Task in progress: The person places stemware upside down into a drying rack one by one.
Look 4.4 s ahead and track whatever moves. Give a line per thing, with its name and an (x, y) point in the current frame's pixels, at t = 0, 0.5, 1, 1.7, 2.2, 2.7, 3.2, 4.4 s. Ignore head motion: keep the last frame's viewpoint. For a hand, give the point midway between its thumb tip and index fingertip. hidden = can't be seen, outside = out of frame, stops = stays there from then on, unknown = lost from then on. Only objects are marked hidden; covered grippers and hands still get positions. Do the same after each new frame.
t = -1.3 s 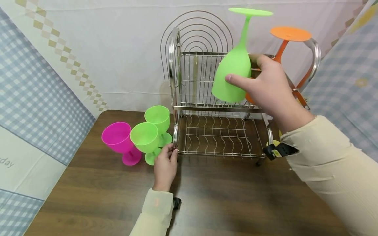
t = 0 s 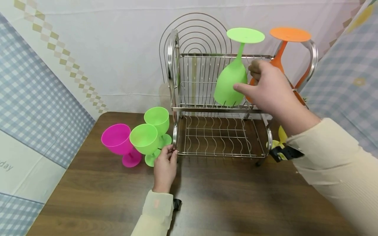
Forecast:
yellow plastic goblet: (283, 136) (283, 136) (283, 136) (283, 136) (294, 131) (301, 132) (304, 139) (253, 176)
left hand: (177, 148) (177, 148) (177, 148) (177, 148) (177, 148) (177, 147) (175, 142) (231, 173)
right hand: (243, 72) (290, 90) (311, 106) (307, 124) (299, 127) (305, 128) (300, 135) (239, 177)

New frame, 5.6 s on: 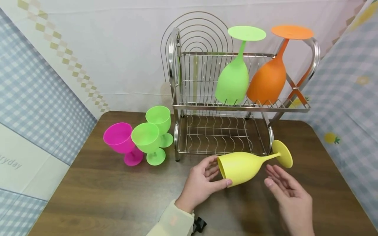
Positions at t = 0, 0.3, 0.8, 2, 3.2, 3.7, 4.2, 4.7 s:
yellow plastic goblet: (247, 166) (249, 168) (251, 167) (276, 151) (226, 67) (204, 65) (200, 76) (200, 76)
left hand: (228, 168) (229, 170) (229, 169) (186, 143) (178, 147) stops
right hand: (268, 171) (258, 166) (253, 165) (272, 153) (220, 69) (203, 63) (201, 70) (203, 67)

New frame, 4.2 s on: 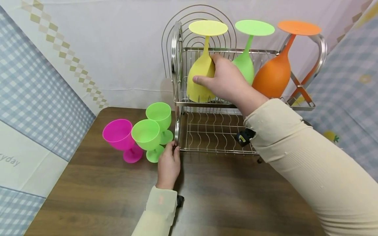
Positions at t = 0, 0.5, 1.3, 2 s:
right hand: (204, 66) (207, 63) (285, 124) (273, 138)

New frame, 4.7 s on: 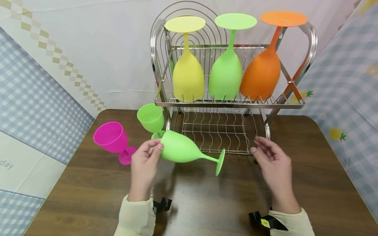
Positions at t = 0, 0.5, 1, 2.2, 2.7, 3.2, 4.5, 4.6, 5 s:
green plastic goblet: (184, 149) (201, 150) (219, 154) (233, 148) (237, 138) (239, 131) stops
left hand: (164, 142) (178, 145) (195, 153) (168, 139) (169, 141) stops
right hand: (256, 142) (226, 154) (224, 154) (235, 147) (238, 134) (242, 126) (249, 128) stops

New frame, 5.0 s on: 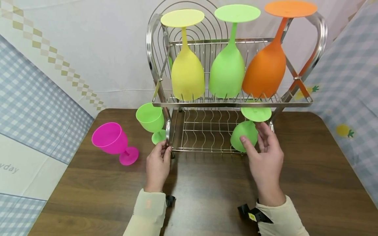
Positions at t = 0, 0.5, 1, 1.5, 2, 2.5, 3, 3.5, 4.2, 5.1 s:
green plastic goblet: (152, 121) (152, 121) (152, 121) (152, 121) (152, 121) (152, 121) (151, 121) (151, 125) (150, 130) (152, 146)
left hand: (171, 144) (171, 144) (165, 141) (153, 139) (147, 128) (148, 121) (149, 118) (149, 123) (147, 128) (149, 137)
right hand: (252, 129) (249, 130) (247, 132) (243, 133) (236, 136) (239, 134) (242, 133) (244, 132) (242, 132) (240, 133)

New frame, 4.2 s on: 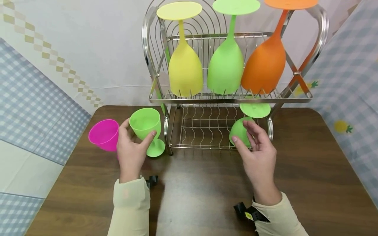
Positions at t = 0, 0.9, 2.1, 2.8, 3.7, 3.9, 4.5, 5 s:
green plastic goblet: (148, 128) (150, 144) (167, 140) (170, 140) (171, 140) (171, 140) (175, 140) (182, 141)
left hand: (145, 125) (147, 135) (154, 132) (153, 134) (153, 136) (153, 137) (156, 136) (164, 137)
right hand: (241, 129) (239, 130) (236, 131) (226, 135) (198, 154) (191, 160) (187, 164) (196, 158)

